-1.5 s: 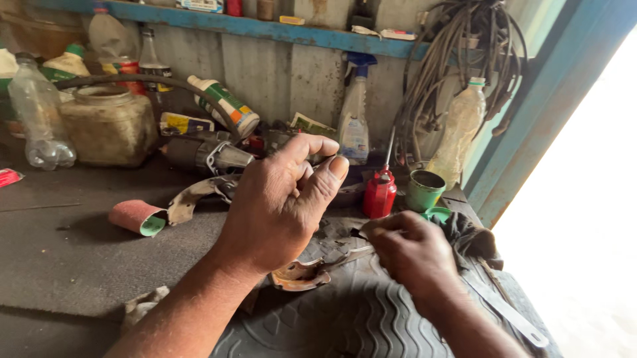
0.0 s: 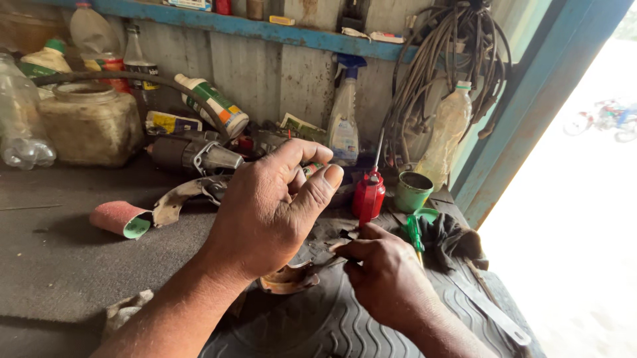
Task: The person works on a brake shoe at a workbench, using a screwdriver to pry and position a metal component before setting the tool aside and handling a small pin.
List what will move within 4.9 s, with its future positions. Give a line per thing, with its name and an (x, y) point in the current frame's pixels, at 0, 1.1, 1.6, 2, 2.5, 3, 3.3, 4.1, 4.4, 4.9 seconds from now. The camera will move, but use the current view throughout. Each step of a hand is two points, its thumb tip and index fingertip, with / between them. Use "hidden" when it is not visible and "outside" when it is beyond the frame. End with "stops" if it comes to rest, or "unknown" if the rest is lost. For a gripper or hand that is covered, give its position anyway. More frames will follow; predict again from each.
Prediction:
rusty brake shoe with lever: (297, 277) (317, 257) (308, 258) (307, 261) (303, 259) (295, 256) (293, 256) (291, 255) (291, 256) (304, 258)
left hand: (336, 171)/(326, 161) (319, 188)/(321, 192) (320, 184)/(321, 193) (322, 186)/(322, 194) (316, 172)/(326, 199) (310, 178)/(322, 190) (302, 183)/(315, 179) (299, 210)/(322, 200) (297, 210)/(321, 199) (303, 219)/(326, 209)
right hand: (354, 265)/(338, 248) (364, 253)/(356, 246) (339, 277)/(329, 272) (340, 267)/(335, 261) (333, 264)/(325, 254) (310, 266)/(307, 263) (302, 259)/(295, 255) (309, 270)/(304, 267) (307, 266)/(300, 261) (334, 264)/(331, 258)

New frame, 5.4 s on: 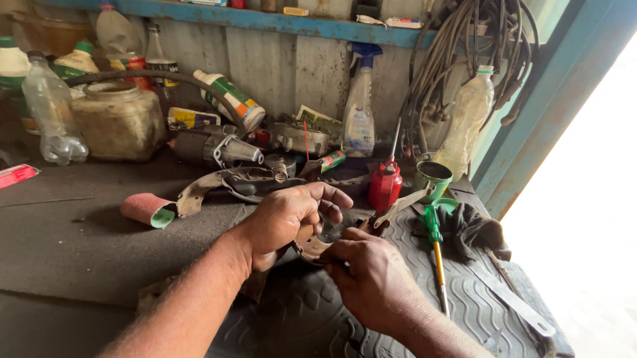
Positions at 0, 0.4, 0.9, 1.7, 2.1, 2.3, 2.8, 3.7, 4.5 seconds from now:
rusty brake shoe with lever: (313, 247) (306, 241) (316, 252) (307, 245) (320, 255) (317, 257) (311, 258) (333, 248) (333, 235)
small piece of sandpaper: hidden hidden hidden hidden hidden hidden hidden (358, 257) (348, 222)
left hand: (315, 221)/(346, 208) (315, 222)/(348, 209) (321, 224)/(354, 214) (318, 224)/(351, 213) (326, 243)/(363, 215) (328, 246)/(362, 224) (335, 250)/(363, 243) (335, 250)/(348, 203) (338, 212)/(332, 177)
right hand: (329, 266)/(320, 255) (320, 264)/(319, 260) (331, 270)/(331, 266) (323, 257)/(315, 251) (340, 274)/(337, 267) (341, 276)/(337, 270) (334, 276)/(324, 266) (354, 241)/(343, 234) (350, 229)/(345, 224)

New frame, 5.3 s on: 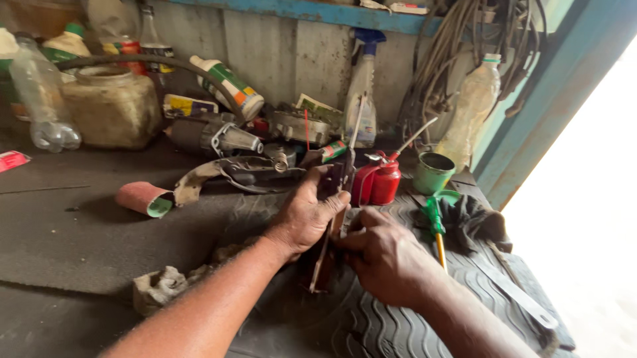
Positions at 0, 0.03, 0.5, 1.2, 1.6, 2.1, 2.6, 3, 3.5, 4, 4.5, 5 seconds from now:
rusty brake shoe with lever: (335, 217) (336, 217) (335, 219) (326, 204) (327, 208) (326, 203) (326, 200) (311, 189) (312, 186) (311, 182) (310, 185) (322, 197)
small piece of sandpaper: hidden hidden hidden (321, 259) hidden hidden hidden (331, 249) (323, 280) (322, 295) (321, 290) (336, 251)
left hand: (348, 194)/(344, 174) (348, 195)/(345, 174) (346, 189)/(343, 163) (331, 172)/(316, 135) (334, 174)/(317, 133) (337, 176)/(320, 133) (331, 175)/(311, 134) (322, 169)/(297, 129) (321, 168)/(296, 130) (319, 168)/(295, 130) (319, 170)/(295, 133) (331, 175)/(315, 141)
right hand: (351, 261)/(330, 247) (350, 256)/(331, 242) (350, 262)/(326, 249) (337, 264)/(316, 243) (329, 269)/(307, 261) (329, 275)/(321, 276) (340, 244)/(327, 238) (332, 241)/(337, 242) (319, 253)/(332, 258) (319, 267)/(330, 268) (318, 261)/(326, 264) (337, 250)/(340, 236)

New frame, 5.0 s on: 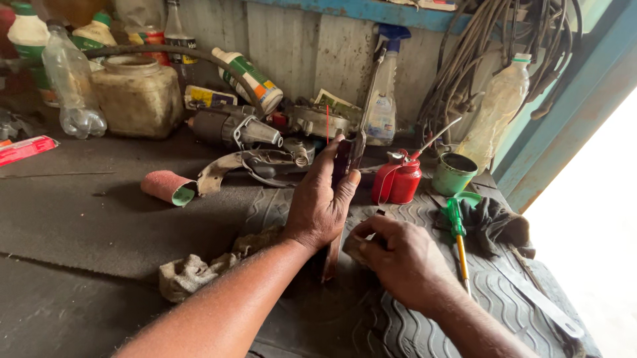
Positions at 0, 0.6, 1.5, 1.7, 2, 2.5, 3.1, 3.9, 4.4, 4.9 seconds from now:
rusty brake shoe with lever: (344, 194) (346, 197) (349, 200) (349, 195) (346, 201) (341, 208) (340, 205) (344, 205) (341, 207) (341, 212)
small piece of sandpaper: (355, 249) (339, 249) (344, 254) (344, 252) (354, 236) (351, 236) hidden hidden hidden hidden
left hand: (355, 172)/(340, 137) (357, 175)/(343, 138) (361, 174)/(347, 139) (360, 174)/(346, 137) (361, 174)/(347, 137) (353, 171)/(347, 156) (350, 171)/(348, 158) (353, 173)/(348, 162) (352, 172)/(351, 156) (353, 177)/(349, 166)
right hand: (358, 247)/(360, 234) (343, 251)/(356, 249) (344, 248)/(359, 245) (347, 249)/(358, 245) (355, 236)/(367, 232) (354, 243)/(361, 234) (367, 262)/(335, 238) (348, 261)/(333, 243) (344, 262)/(331, 245) (345, 261)/(336, 247)

